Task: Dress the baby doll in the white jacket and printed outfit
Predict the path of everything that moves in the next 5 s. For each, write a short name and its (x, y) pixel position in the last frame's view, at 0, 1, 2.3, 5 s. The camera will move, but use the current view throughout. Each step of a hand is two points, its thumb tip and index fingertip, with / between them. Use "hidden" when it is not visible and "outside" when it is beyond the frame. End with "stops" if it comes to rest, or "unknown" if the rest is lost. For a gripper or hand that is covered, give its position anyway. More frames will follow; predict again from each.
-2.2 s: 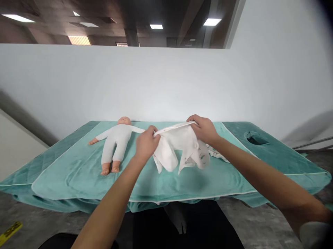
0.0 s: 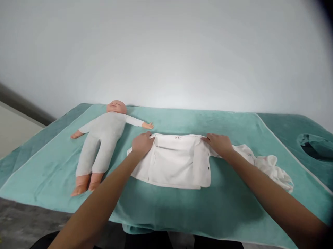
white printed baby jacket: (176, 161) (178, 143) (176, 146) (175, 155)
left hand: (153, 137)/(150, 136) (166, 164)/(172, 156) (165, 169)/(168, 169) unknown
right hand: (203, 138)/(209, 140) (203, 154)/(203, 144) (206, 163)/(199, 163) (209, 162)/(206, 155)

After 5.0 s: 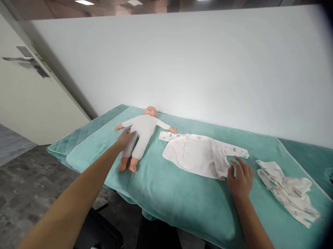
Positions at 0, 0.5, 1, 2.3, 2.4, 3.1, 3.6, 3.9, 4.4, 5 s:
white printed baby jacket: (199, 156) (199, 156) (199, 156) (199, 156) (182, 154) (183, 155) (185, 155) (186, 155) (181, 146) (184, 140)
baby doll: (142, 131) (142, 132) (142, 135) (202, 159) (204, 159) (208, 161) (213, 161) (211, 163) (201, 151) (202, 151)
right hand: (230, 166)/(227, 161) (161, 120)/(167, 116) (148, 115)/(148, 117) (210, 133)/(211, 128) (201, 134)/(202, 127) (182, 139)/(186, 137) (193, 140)/(193, 137) (226, 150)/(224, 155) (207, 140)/(207, 139) (211, 144)/(211, 141)

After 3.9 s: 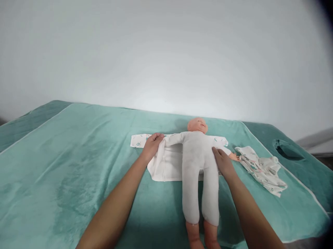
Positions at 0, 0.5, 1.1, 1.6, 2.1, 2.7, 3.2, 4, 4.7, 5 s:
white printed baby jacket: (171, 160) (163, 152) (167, 144) (170, 147) (172, 151) (171, 137) (171, 141) (203, 155) (213, 154) (197, 153)
baby doll: (199, 163) (188, 152) (190, 153) (183, 155) (182, 156) (185, 157) (177, 160) (168, 159) (176, 164) (180, 166)
left hand: (164, 135)/(164, 139) (158, 131)/(157, 129) (163, 117)/(162, 120) (184, 127)/(181, 133) (181, 122)/(184, 120) (191, 140)/(194, 133) (198, 134)/(202, 132) (188, 133)/(191, 134) unknown
right hand: (214, 147)/(211, 152) (194, 140)/(193, 138) (200, 145)/(197, 139) (192, 146)/(188, 141) (193, 144)/(189, 138) (192, 147)/(187, 136) (193, 150)/(185, 143) (223, 134)/(222, 140) (216, 145)/(209, 137) (221, 159)/(203, 147)

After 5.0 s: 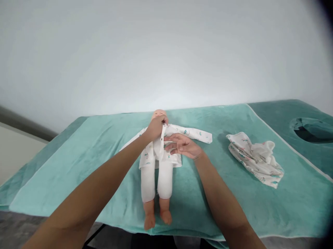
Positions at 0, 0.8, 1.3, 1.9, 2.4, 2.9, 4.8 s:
white printed baby jacket: (162, 147) (163, 143) (163, 138) stops
baby doll: (158, 159) (159, 157) (159, 157) (166, 153) (168, 148) (166, 144) (166, 144)
printed baby pants: (256, 158) (256, 158) (256, 158) (256, 158) (252, 149) (216, 168) outside
left hand: (166, 127)/(166, 126) (156, 155)/(158, 151) (144, 163)/(142, 161) (153, 160)/(151, 161) (160, 155)/(153, 145) (152, 159)/(152, 157) outside
right hand: (179, 151)/(169, 140) (174, 162)/(177, 157) (193, 177)/(194, 181) (222, 169)/(222, 161) (253, 164)/(256, 159) (204, 162)/(211, 166) outside/(172, 237)

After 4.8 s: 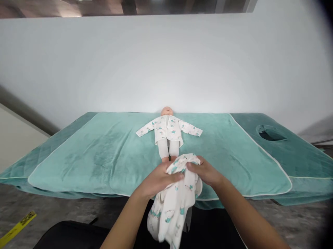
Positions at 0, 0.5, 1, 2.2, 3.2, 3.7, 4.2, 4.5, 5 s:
printed baby pants: (175, 197) (164, 203) (163, 178) (171, 177) (179, 167) (178, 164) (172, 148) (172, 148) (162, 153)
left hand: (184, 180)/(186, 176) (176, 177)/(177, 175) (170, 167)/(172, 162) (177, 161)/(173, 160) (176, 152)/(177, 148) (180, 154)/(178, 150) (161, 130)/(159, 128) (165, 139)/(163, 131) (165, 144)/(164, 135)
right hand: (186, 167)/(179, 169) (176, 218)/(165, 209) (170, 170)/(169, 174) (181, 161)/(180, 160) (188, 161)/(187, 156) (187, 147)/(184, 143) (187, 146)/(188, 143) (189, 147)/(189, 141) (160, 155)/(164, 153)

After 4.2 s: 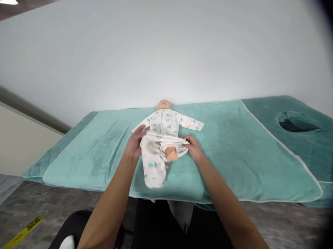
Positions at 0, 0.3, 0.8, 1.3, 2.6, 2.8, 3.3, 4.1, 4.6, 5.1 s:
printed baby pants: (160, 152) (164, 151) (154, 159) (165, 157) (158, 155) (159, 155) (160, 153) (160, 154) (162, 153) (164, 154)
left hand: (148, 132)/(147, 128) (157, 140)/(155, 130) (157, 144)/(157, 135) (160, 149)/(164, 142) (154, 151)/(159, 142) (154, 147)/(157, 141) (153, 145)/(159, 142) (153, 142)/(157, 143) (153, 144)/(159, 141) (164, 156)/(166, 146)
right hand: (183, 146)/(184, 142) (185, 146)/(185, 140) (150, 159)/(155, 156) (159, 140)/(160, 141) (161, 143)/(161, 140) (159, 146)/(158, 143) (166, 143)/(164, 143) (160, 150)/(158, 149) (160, 152)/(160, 155) (166, 143)/(163, 145)

